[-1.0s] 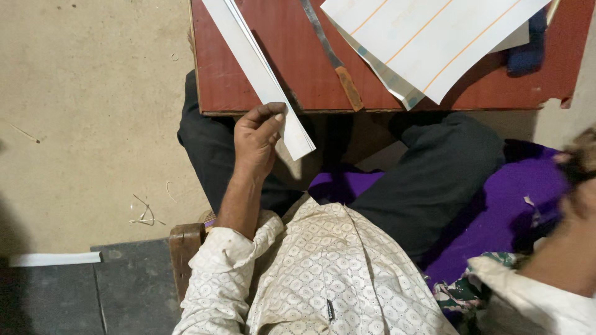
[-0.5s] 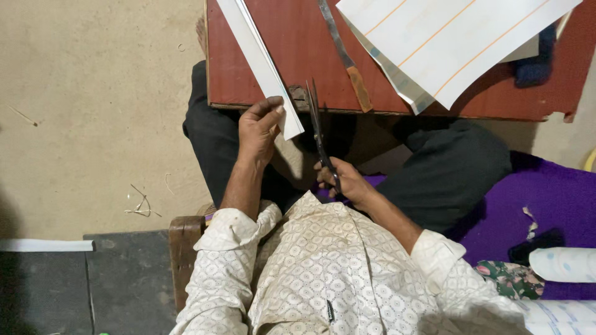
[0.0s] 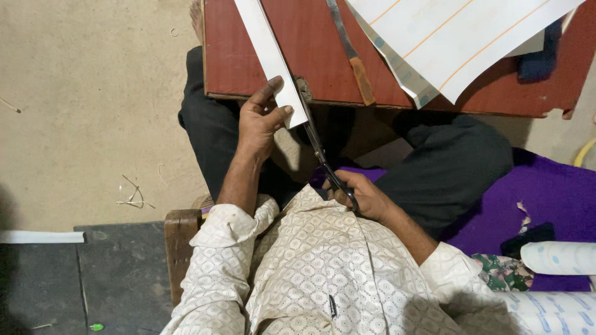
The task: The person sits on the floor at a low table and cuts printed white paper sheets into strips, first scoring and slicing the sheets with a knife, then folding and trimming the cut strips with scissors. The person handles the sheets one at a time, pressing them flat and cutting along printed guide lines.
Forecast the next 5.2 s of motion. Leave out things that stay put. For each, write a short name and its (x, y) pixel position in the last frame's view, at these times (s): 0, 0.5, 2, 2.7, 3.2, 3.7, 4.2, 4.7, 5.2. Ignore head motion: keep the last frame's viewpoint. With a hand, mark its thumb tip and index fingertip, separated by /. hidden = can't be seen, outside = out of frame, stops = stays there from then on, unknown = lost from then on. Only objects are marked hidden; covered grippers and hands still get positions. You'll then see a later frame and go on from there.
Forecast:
folded white paper strip: (272, 60) (272, 62) (277, 62) (283, 68) (294, 73) (305, 73) (295, 71) (253, 58) (261, 65)
large black scissors: (319, 154) (319, 151) (320, 149) (320, 143) (325, 150) (328, 153) (331, 154) (316, 161) (320, 157)
left hand: (291, 110)/(280, 81) (290, 109)/(280, 81) (297, 114)/(286, 84) (302, 122)/(293, 93) (307, 121)/(303, 101) (311, 121)/(304, 97) (302, 114)/(302, 91) (272, 98)/(257, 64) (279, 105)/(265, 71)
right hand: (336, 198)/(327, 190) (328, 195)/(328, 188) (326, 192)/(328, 187) (324, 185)/(326, 182) (337, 176)/(323, 177) (347, 191)/(319, 178) (338, 197)/(325, 173) (339, 210)/(324, 195) (340, 206)/(327, 192)

